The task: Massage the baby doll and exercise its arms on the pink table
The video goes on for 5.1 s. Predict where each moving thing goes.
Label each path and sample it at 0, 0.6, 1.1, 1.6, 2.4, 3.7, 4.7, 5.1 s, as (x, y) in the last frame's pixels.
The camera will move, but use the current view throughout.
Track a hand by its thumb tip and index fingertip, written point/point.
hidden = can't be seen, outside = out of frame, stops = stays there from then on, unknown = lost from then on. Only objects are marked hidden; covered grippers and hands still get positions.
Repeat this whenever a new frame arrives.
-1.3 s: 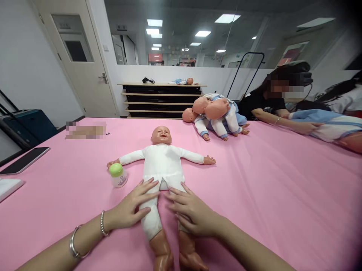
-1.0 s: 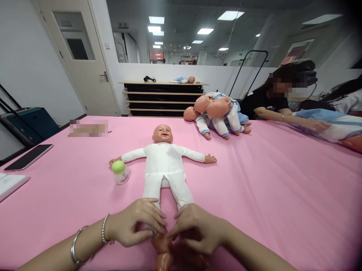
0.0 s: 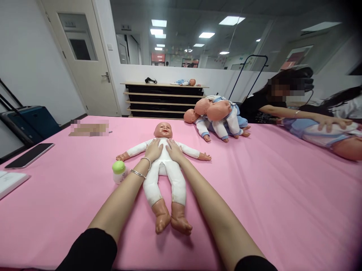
left hand: (161, 144)/(160, 139) (154, 146)/(156, 140) (142, 147)/(138, 142) (150, 147)/(151, 142) (158, 176)/(164, 174) (152, 211)/(163, 209) (156, 197)/(167, 193) (147, 188)/(153, 189)
right hand: (167, 145)/(168, 140) (175, 148)/(171, 143) (190, 149)/(194, 144) (182, 149)/(180, 144) (171, 179)/(162, 173) (180, 218)/(169, 216) (175, 199)/(164, 194) (186, 192)/(181, 194)

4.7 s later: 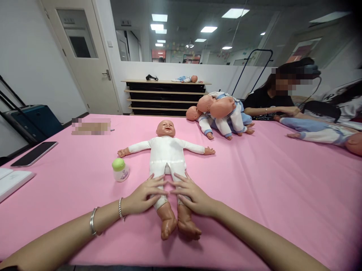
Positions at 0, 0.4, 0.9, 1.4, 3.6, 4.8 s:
left hand: (159, 194)/(170, 191) (150, 186)/(156, 187) (157, 148)/(157, 146) (143, 137)/(144, 136) (148, 133)/(138, 131) (154, 134)/(151, 131)
right hand: (179, 197)/(168, 192) (190, 190)/(185, 192) (182, 145)/(180, 144) (194, 142)/(190, 138) (188, 135)/(192, 131) (179, 134)/(178, 131)

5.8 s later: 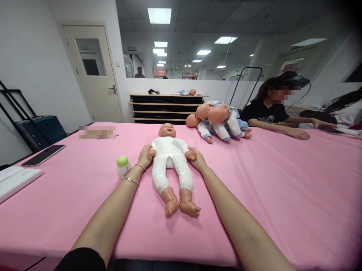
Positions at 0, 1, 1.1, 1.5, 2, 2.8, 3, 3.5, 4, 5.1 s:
left hand: (152, 153)/(153, 149) (152, 139)/(147, 133) (153, 136)/(147, 131) (156, 133)/(155, 143) (153, 141)/(147, 137) (150, 156)/(153, 152) (149, 156)/(152, 151) (149, 156)/(152, 151) (149, 156)/(152, 150) (152, 135)/(147, 135)

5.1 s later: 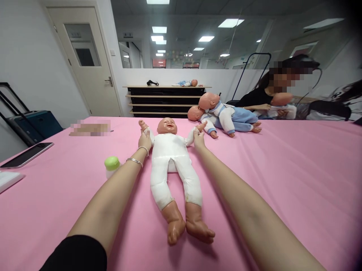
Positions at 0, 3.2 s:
left hand: (149, 130)/(144, 130) (155, 127)/(153, 138)

